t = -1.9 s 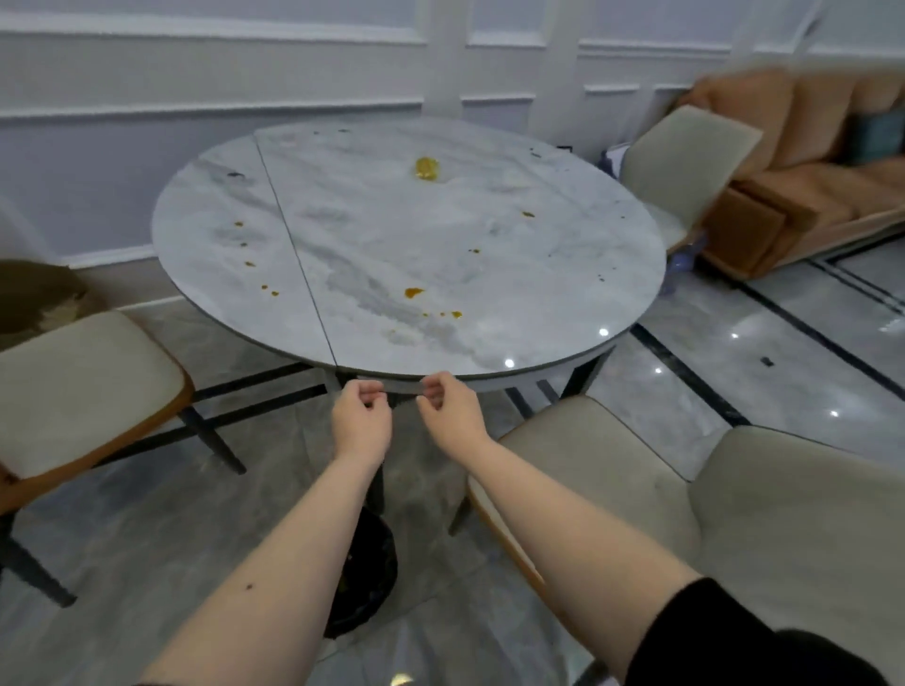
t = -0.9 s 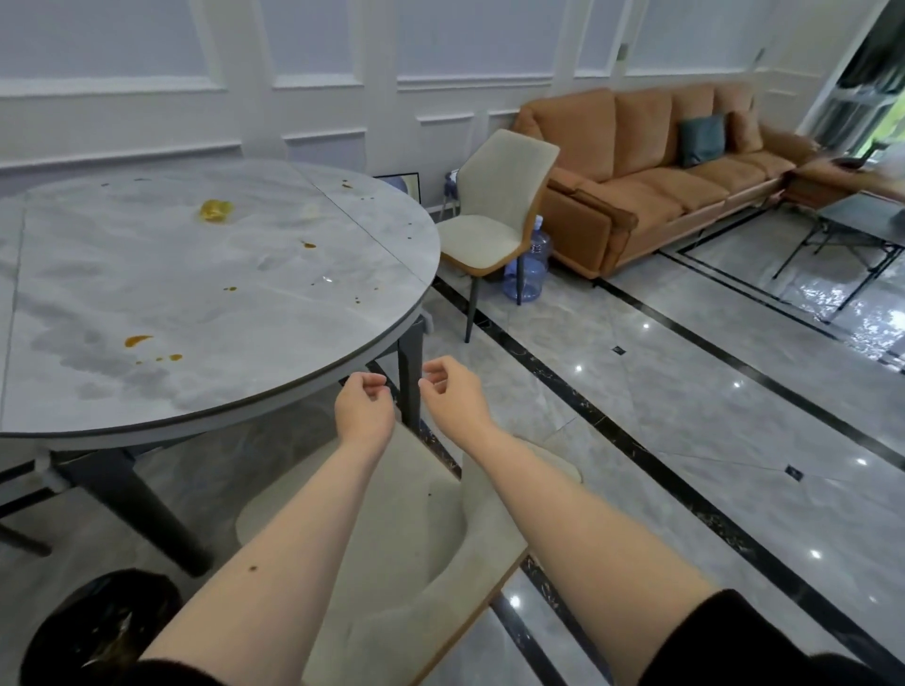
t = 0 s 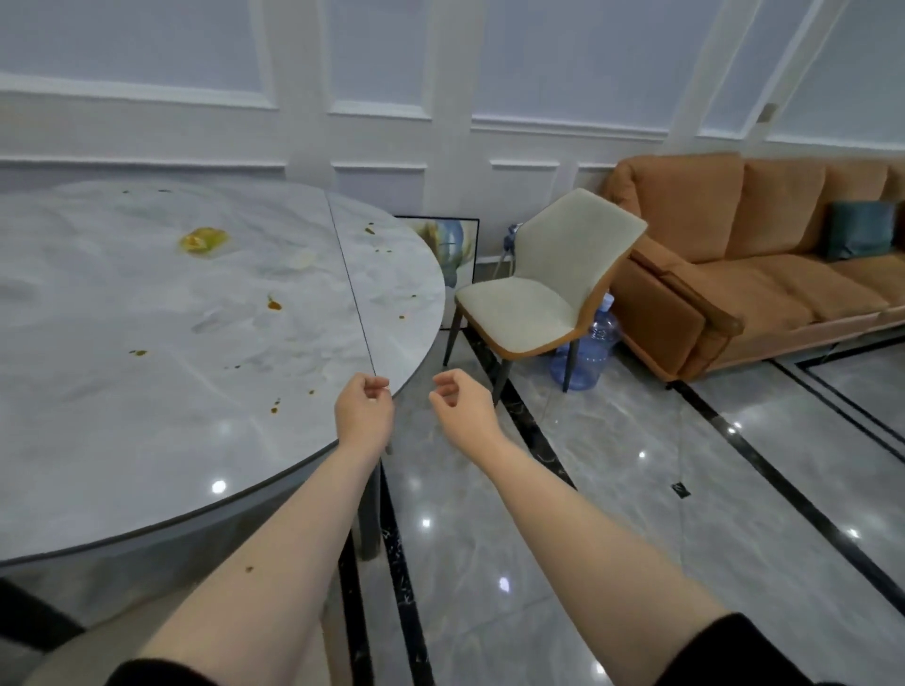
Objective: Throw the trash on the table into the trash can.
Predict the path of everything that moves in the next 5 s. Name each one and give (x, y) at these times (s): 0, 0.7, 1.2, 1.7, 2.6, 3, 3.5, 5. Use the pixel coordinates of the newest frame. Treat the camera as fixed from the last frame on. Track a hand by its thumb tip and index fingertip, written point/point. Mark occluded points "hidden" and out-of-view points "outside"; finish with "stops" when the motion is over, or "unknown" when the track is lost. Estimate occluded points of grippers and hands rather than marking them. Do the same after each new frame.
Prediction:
yellow snack wrapper: (204, 240) (204, 240) (204, 240) (204, 240) (204, 240) (204, 240) (207, 238) (249, 255)
clear plastic wrapper: (298, 260) (298, 260) (298, 260) (298, 260) (298, 260) (268, 243) (264, 238) (277, 246)
left hand: (381, 390)/(386, 385) (412, 286)/(417, 279) (353, 241)/(356, 236) (312, 243)/(313, 238) (291, 262)/(282, 262) (231, 242)/(211, 241) (213, 245)/(209, 241) (267, 255)/(257, 260)
right hand: (435, 389)/(435, 379) (468, 271)/(462, 268) (398, 225)/(395, 225) (343, 226)/(338, 227) (304, 252)/(296, 254) (280, 234)/(272, 232) (277, 233)/(267, 228) (291, 244)/(265, 238)

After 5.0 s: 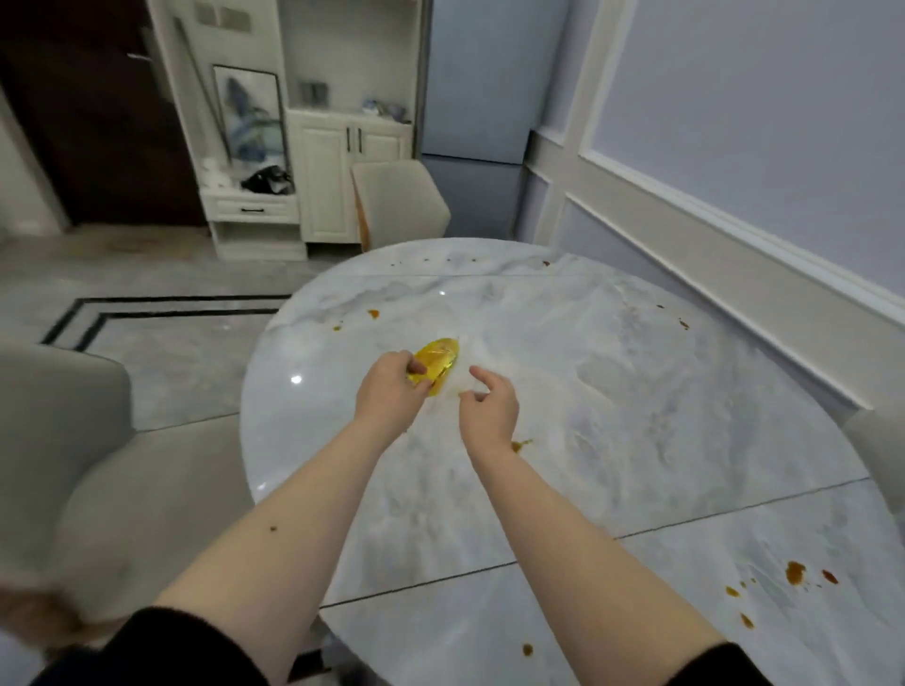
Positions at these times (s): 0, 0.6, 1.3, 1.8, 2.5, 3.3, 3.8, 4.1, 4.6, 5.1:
yellow snack wrapper: (434, 364) outside outside outside outside (217, 247) (268, 325) (277, 358) (270, 341) (270, 341)
clear plastic wrapper: (461, 385) outside outside outside outside (219, 254) (264, 330) (275, 363) (262, 350) (262, 350)
left hand: (428, 376)/(421, 370) outside outside outside outside (210, 255)/(214, 260) (261, 329)/(266, 334) (274, 360)/(280, 364) (273, 329)/(279, 333) (272, 255)/(278, 260)
right hand: (472, 397)/(467, 370) outside outside outside outside/(24, 187) (217, 257)/(239, 258) (263, 332)/(282, 336) (274, 364)/(291, 366) (269, 334)/(284, 339) (262, 258)/(281, 263)

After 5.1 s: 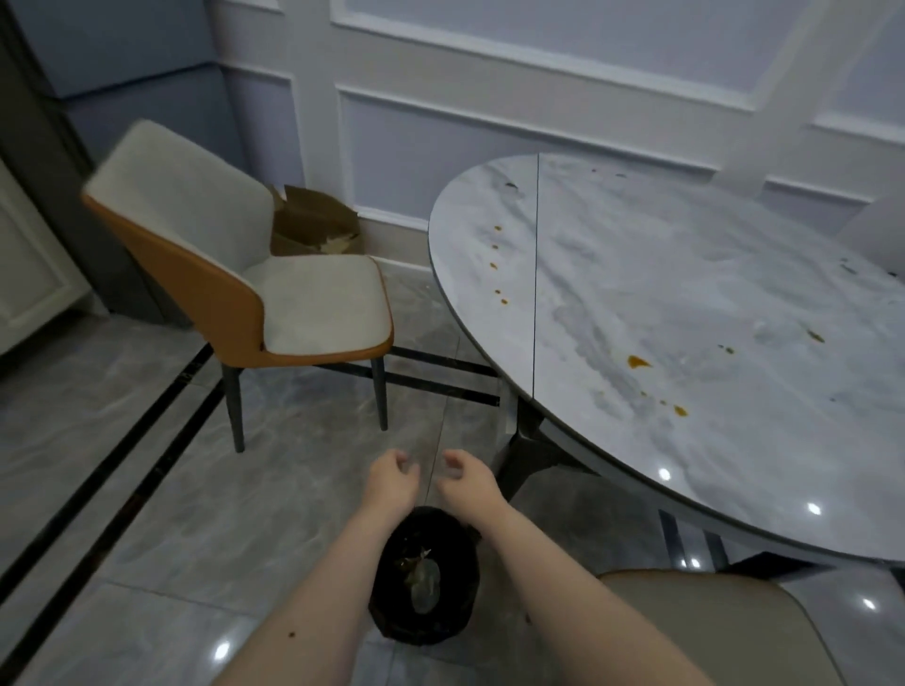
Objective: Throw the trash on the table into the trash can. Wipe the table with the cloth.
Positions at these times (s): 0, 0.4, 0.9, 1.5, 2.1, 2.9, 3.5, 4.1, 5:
left hand: (411, 462)/(403, 458) (348, 398)/(342, 391) (91, 289)/(93, 285) outside outside outside outside outside outside
right hand: (438, 480)/(445, 452) (379, 422)/(388, 386) (131, 303)/(156, 264) outside outside outside outside outside outside

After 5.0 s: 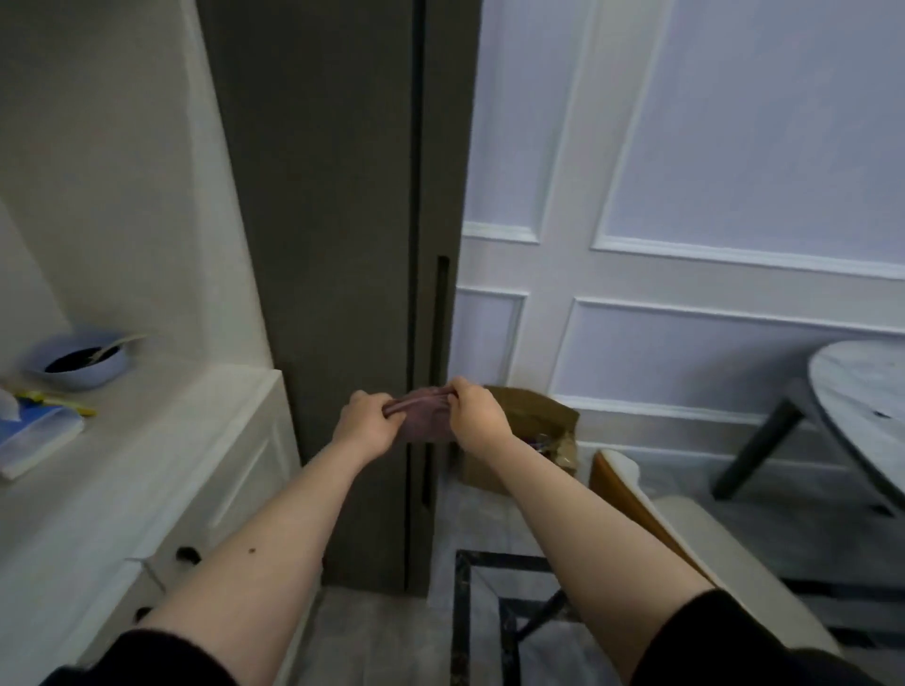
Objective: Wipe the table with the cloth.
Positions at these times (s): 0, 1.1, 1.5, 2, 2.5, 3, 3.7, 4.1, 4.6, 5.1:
mauve cleaning cloth: (424, 414) outside hidden hidden hidden hidden hidden hidden outside outside
left hand: (401, 411)/(400, 417) outside unknown
right hand: (449, 398)/(444, 392) outside unknown

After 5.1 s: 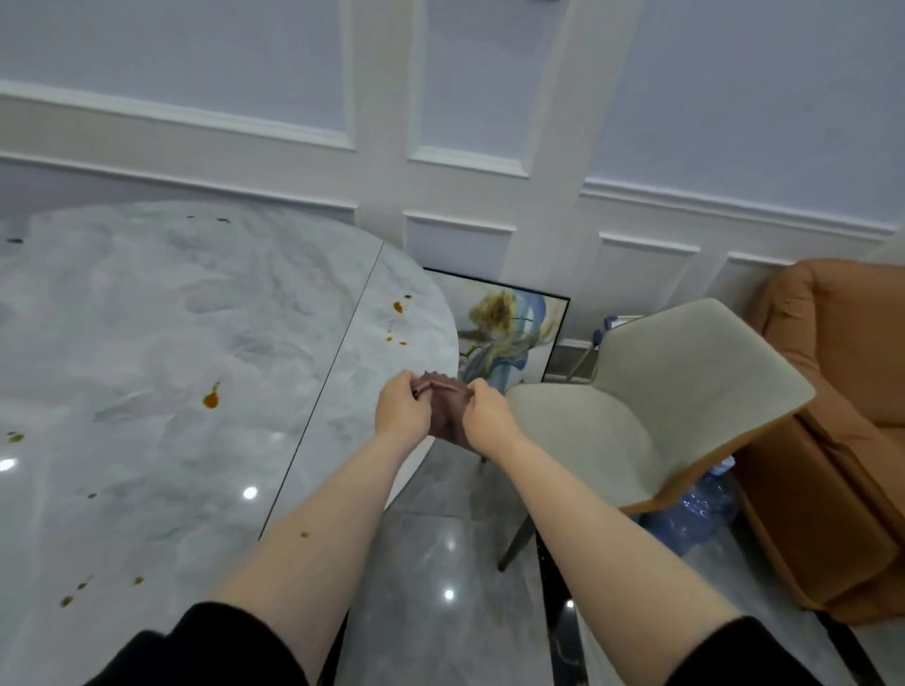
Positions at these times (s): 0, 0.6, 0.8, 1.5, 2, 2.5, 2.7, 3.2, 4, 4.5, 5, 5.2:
mauve cleaning cloth: (445, 406) (430, 309) (424, 291) (402, 268) (401, 278) (396, 311) (400, 297) (380, 282) (396, 316) (403, 342) (398, 340) (409, 330)
left hand: (423, 389)/(423, 394) (410, 301)/(414, 298) (405, 284)/(410, 282) (363, 289)/(356, 286) (366, 294)/(353, 292) (359, 322)/(354, 310) (357, 323)/(353, 310) (360, 319)/(353, 307) (354, 336)/(349, 320) (362, 337)/(352, 328) stops
right hand: (470, 399)/(466, 399) (436, 305)/(441, 309) (435, 284)/(432, 287) (404, 265)/(401, 268) (393, 280)/(388, 268) (401, 314)/(388, 313) (401, 299)/(392, 293) (378, 286)/(371, 275) (402, 317)/(389, 312) (411, 352)/(392, 345) (405, 347)/(386, 338) (417, 337)/(399, 327)

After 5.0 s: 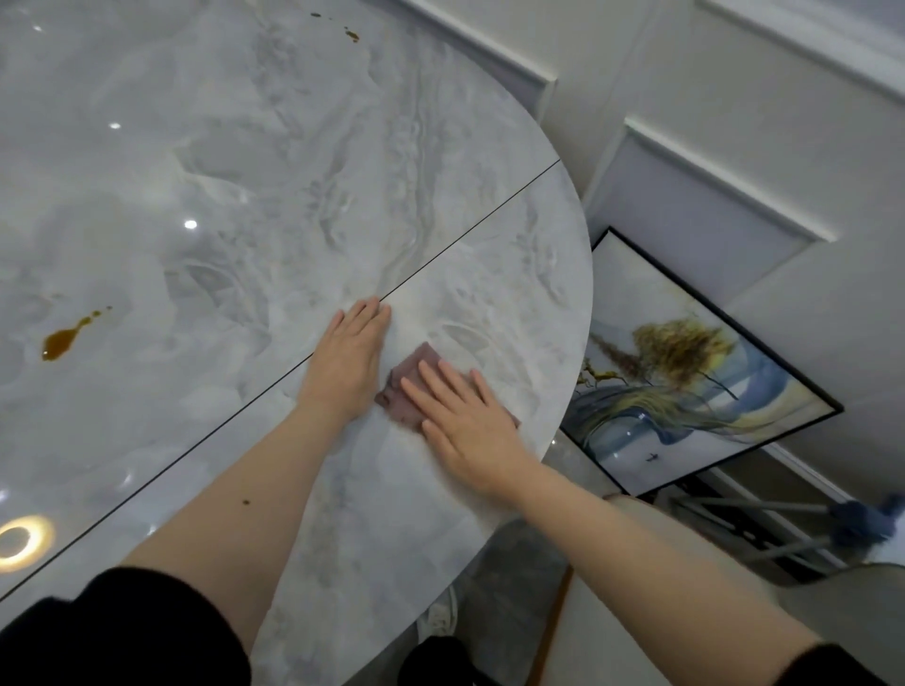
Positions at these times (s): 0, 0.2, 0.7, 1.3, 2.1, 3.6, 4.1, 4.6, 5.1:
mauve cleaning cloth: (426, 390) (462, 377) (420, 445) (383, 379) (294, 522) (244, 562) outside (144, 603) (168, 533)
left hand: (373, 337)/(382, 308) (373, 337)/(383, 306) (375, 339)/(382, 310) (291, 380)/(296, 350) (142, 478)/(167, 442) (17, 546)/(50, 488) (23, 544)/(52, 491) (22, 544)/(51, 491) (12, 552)/(51, 495)
right hand: (427, 416)/(409, 374) (468, 400)/(451, 359) (434, 478)/(407, 430) (386, 412)/(371, 358) (257, 560)/(295, 475) (229, 618)/(249, 528) outside (114, 644)/(147, 543) (158, 560)/(171, 485)

